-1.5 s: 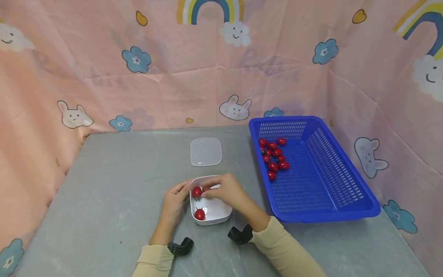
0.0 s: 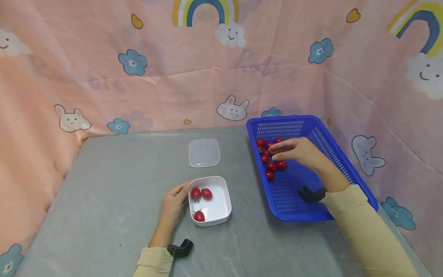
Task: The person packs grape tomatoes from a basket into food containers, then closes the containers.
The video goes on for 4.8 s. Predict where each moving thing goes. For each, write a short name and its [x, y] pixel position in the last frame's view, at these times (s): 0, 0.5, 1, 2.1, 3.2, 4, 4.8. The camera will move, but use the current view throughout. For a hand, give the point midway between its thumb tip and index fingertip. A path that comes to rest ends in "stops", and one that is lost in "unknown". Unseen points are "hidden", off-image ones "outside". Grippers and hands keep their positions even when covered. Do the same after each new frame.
red grape tomato: [281, 165] [281, 165] [281, 165] [276, 143] [231, 150] [210, 165] [200, 195]
right hand: [277, 152] [285, 154] [286, 160] [283, 143] [238, 150] [217, 165] [205, 196]

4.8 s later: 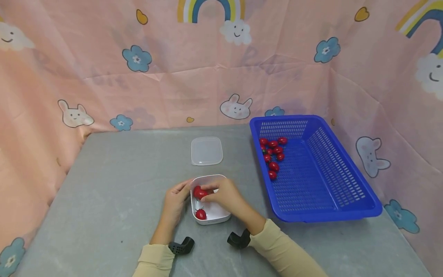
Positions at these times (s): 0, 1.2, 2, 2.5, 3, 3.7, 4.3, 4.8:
red grape tomato: [282, 141] [282, 141] [282, 141] [282, 141] [282, 141] [283, 144] [284, 145] [278, 127]
right hand: [208, 194] [224, 164] [281, 126] [287, 131] [286, 134] [289, 142] [289, 142] [283, 124]

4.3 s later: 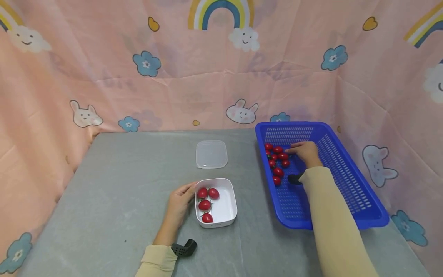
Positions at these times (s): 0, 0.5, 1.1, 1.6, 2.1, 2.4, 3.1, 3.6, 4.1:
red grape tomato: [289, 150] [284, 132] [255, 134] [231, 156] [214, 182] [210, 191] [209, 197] [226, 198] [226, 198]
right hand: [294, 148] [289, 129] [259, 131] [235, 153] [217, 179] [213, 190] [211, 197] [213, 187] [233, 162]

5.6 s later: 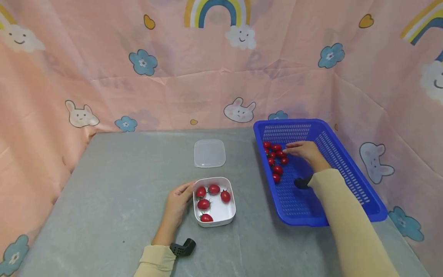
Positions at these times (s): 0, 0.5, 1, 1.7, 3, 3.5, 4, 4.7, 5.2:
red grape tomato: [280, 154] [281, 153] [280, 142] [251, 143] [214, 189] [210, 194] [210, 197] stops
right hand: [291, 147] [287, 152] [287, 142] [259, 143] [219, 189] [216, 194] [214, 196] [214, 195] [217, 183]

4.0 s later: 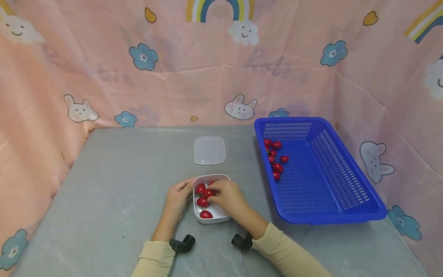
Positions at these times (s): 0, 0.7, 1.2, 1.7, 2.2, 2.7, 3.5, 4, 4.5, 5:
red grape tomato: [210, 195] [211, 195] [218, 197] stops
red grape tomato: [284, 159] [284, 159] [284, 159] [284, 159] [284, 159] [284, 159] [284, 159] [284, 159] [284, 158] [281, 146]
right hand: [215, 193] [214, 192] [218, 180] [251, 149] [283, 135] [293, 141] [292, 153] [290, 155] [288, 157] [287, 144]

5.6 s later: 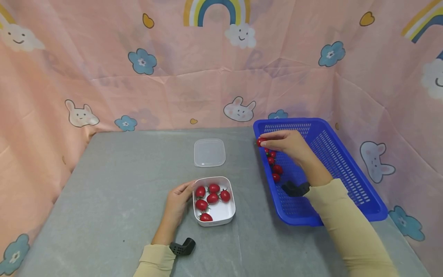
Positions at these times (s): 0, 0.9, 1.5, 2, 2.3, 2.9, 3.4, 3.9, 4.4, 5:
red grape tomato: [261, 142] [224, 165] [209, 186] [209, 192] [208, 195] stops
right hand: [267, 140] [231, 163] [215, 184] [214, 191] [215, 186] [233, 158] [254, 138] [274, 130] [282, 134] [283, 138]

